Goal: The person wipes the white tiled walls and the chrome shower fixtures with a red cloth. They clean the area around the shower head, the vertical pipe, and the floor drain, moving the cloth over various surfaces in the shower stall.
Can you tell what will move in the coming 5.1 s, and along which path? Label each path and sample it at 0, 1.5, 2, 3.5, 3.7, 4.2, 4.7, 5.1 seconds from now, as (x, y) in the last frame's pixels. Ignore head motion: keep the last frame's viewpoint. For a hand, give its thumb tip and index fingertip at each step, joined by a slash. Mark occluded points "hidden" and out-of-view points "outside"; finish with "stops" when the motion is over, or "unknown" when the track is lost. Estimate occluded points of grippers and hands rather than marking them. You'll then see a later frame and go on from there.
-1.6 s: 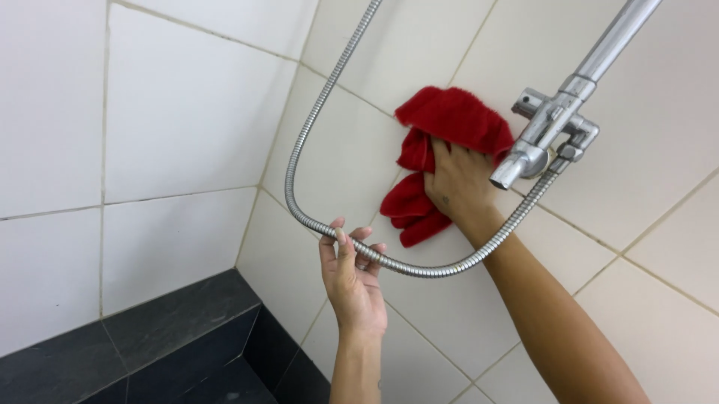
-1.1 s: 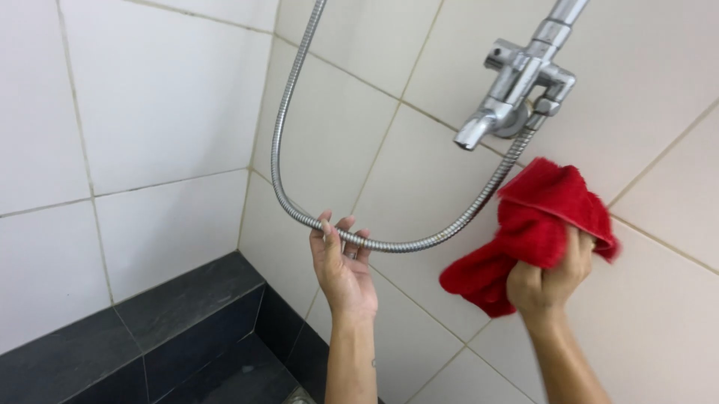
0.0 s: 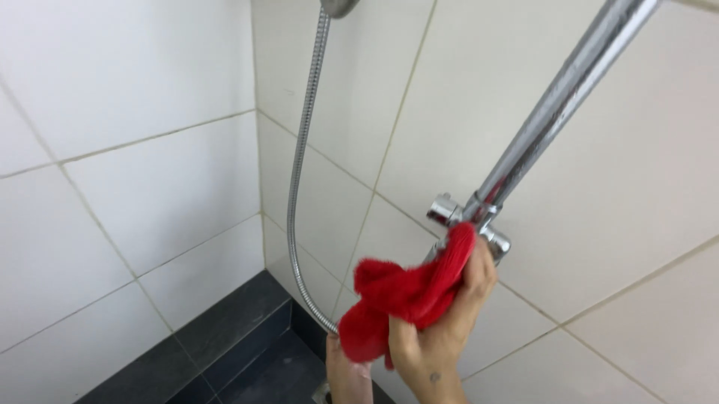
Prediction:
red cloth: (407, 294) outside outside outside outside outside outside (352, 361)
flexible metal shower hose: (297, 269) (311, 264) stops
left hand: (339, 327)/(347, 317) (344, 361)/(364, 361) (317, 354)/(338, 347) (307, 366)/(331, 360) (309, 363)/(330, 358) (319, 360)/(341, 358) (329, 354)/(349, 350) (362, 358)/(385, 353)
right hand: (409, 288)/(469, 241) (443, 375)/(413, 371) outside outside/(411, 403) outside outside outside/(435, 375) outside/(364, 368)

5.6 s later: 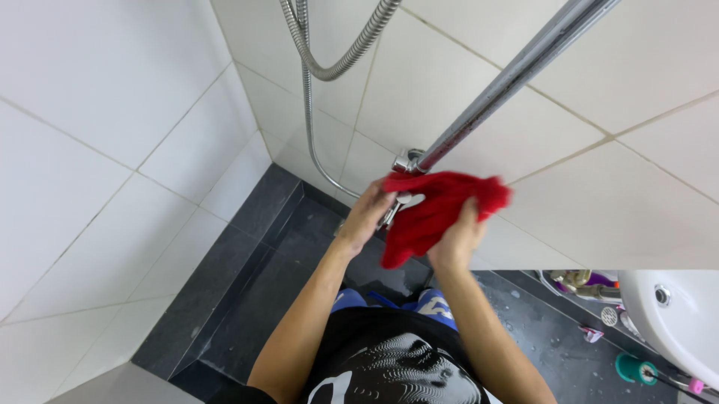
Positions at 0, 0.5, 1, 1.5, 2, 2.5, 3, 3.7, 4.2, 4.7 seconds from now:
red cloth: (436, 210) (492, 140) (431, 146) (479, 116) (425, 141) (444, 122) (496, 45) outside outside outside
left hand: (391, 193)/(398, 179) (422, 209)/(417, 186) (407, 206)/(412, 187) (410, 204)/(413, 180) (386, 176)/(387, 152) (415, 164)/(402, 118) (482, 113)/(453, 39) (496, 40)/outside outside outside
right hand: (470, 199)/(470, 187) (522, 135)/(515, 113) (420, 148)/(432, 134) (453, 177)/(455, 152) (409, 130)/(432, 118) (420, 106)/(437, 110) (465, 19)/(490, 22) outside outside outside

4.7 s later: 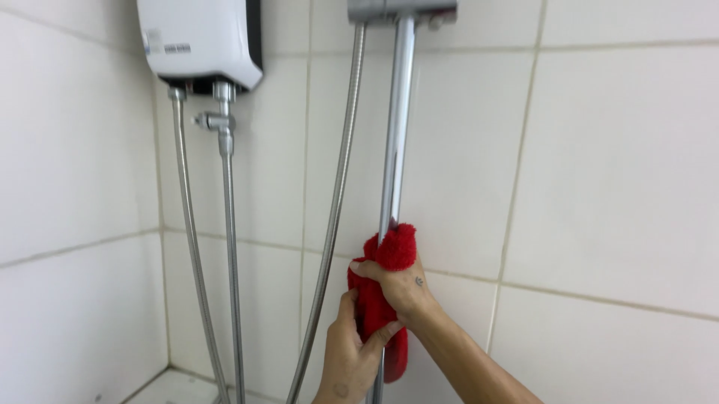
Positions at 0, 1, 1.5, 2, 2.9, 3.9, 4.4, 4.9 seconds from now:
red cloth: (380, 294) (361, 122) (422, 139) (428, 254) outside outside outside outside
left hand: (398, 317)/(373, 289) (371, 131)/(356, 132) (376, 245)/(333, 203) outside outside outside outside outside
right hand: (357, 264)/(375, 249) (335, 82)/(353, 74) (422, 154)/(432, 87) (357, 240)/(377, 179) outside outside outside outside

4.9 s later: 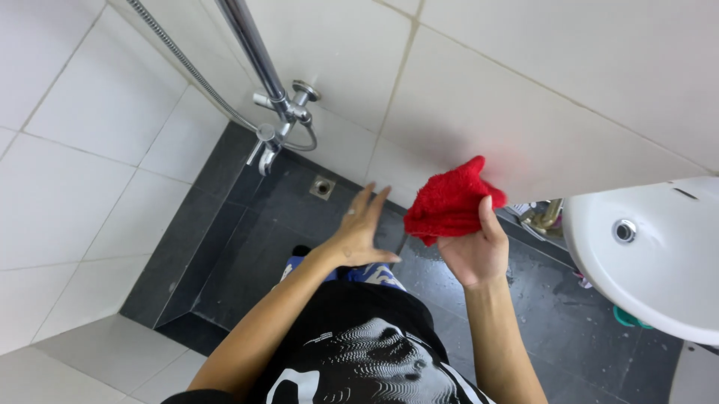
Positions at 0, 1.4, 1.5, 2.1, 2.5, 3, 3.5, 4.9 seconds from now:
red cloth: (452, 203) (392, 210) (393, 217) (440, 235) (465, 234) (409, 198) (385, 181) hidden
left hand: (396, 265)/(385, 186) (384, 196)/(368, 172) (383, 191)/(384, 170) (445, 252)/(469, 227) (438, 290)/(489, 242) (424, 186)/(404, 175) (360, 143)/(362, 130) (368, 123)/(366, 120)
right hand: (492, 196)/(456, 175) (422, 214)/(409, 196) (419, 217)/(397, 200) (446, 200)/(428, 201) (490, 192)/(468, 195) (430, 178)/(423, 168) (407, 179)/(408, 180) (302, 162)/(300, 155)

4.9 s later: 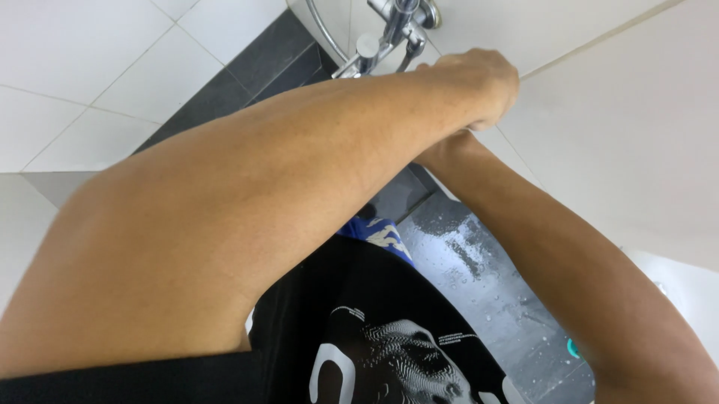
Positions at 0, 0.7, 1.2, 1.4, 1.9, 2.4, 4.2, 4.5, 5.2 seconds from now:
red cloth: hidden hidden hidden hidden (447, 113) (440, 160) hidden hidden hidden
left hand: (475, 113)/(473, 109) (474, 81)/(477, 80) (440, 94)/(445, 89) (438, 100)/(441, 96) (436, 112)/(436, 103) (430, 134)/(439, 136) (189, 38)/(208, 64) (140, 44)/(166, 68) unknown
right hand: (390, 129)/(387, 118) (389, 123)/(416, 117) (386, 111)/(394, 113) (379, 112)/(388, 119) (362, 199)/(361, 173) (460, 142)/(443, 138) (179, 119)/(191, 117) (180, 114)/(183, 107) (317, 181)/(313, 164)

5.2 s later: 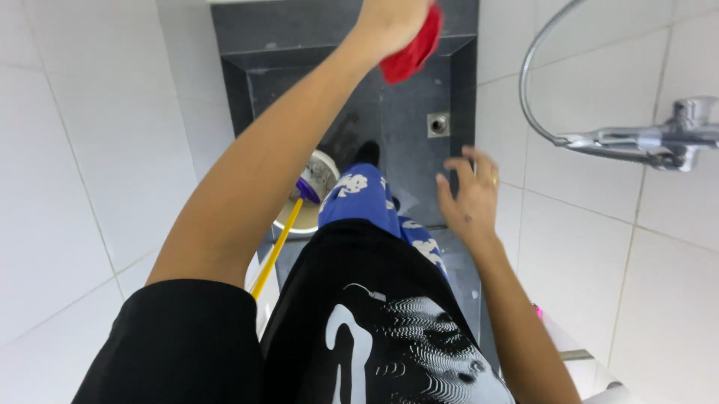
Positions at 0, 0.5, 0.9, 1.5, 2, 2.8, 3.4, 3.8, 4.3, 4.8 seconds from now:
red cloth: hidden (447, 197) (439, 260) (655, 213) (496, 154) (468, 87) (477, 236) (441, 129) (509, 55) outside
right hand: (438, 177)/(445, 164) (458, 206)/(461, 184) (482, 268)/(470, 243) (663, 242)/(711, 211) (497, 160)/(502, 133) (475, 92)/(477, 62) (481, 236)/(478, 218) (454, 141)/(451, 144) (460, 91)/(526, 73) outside

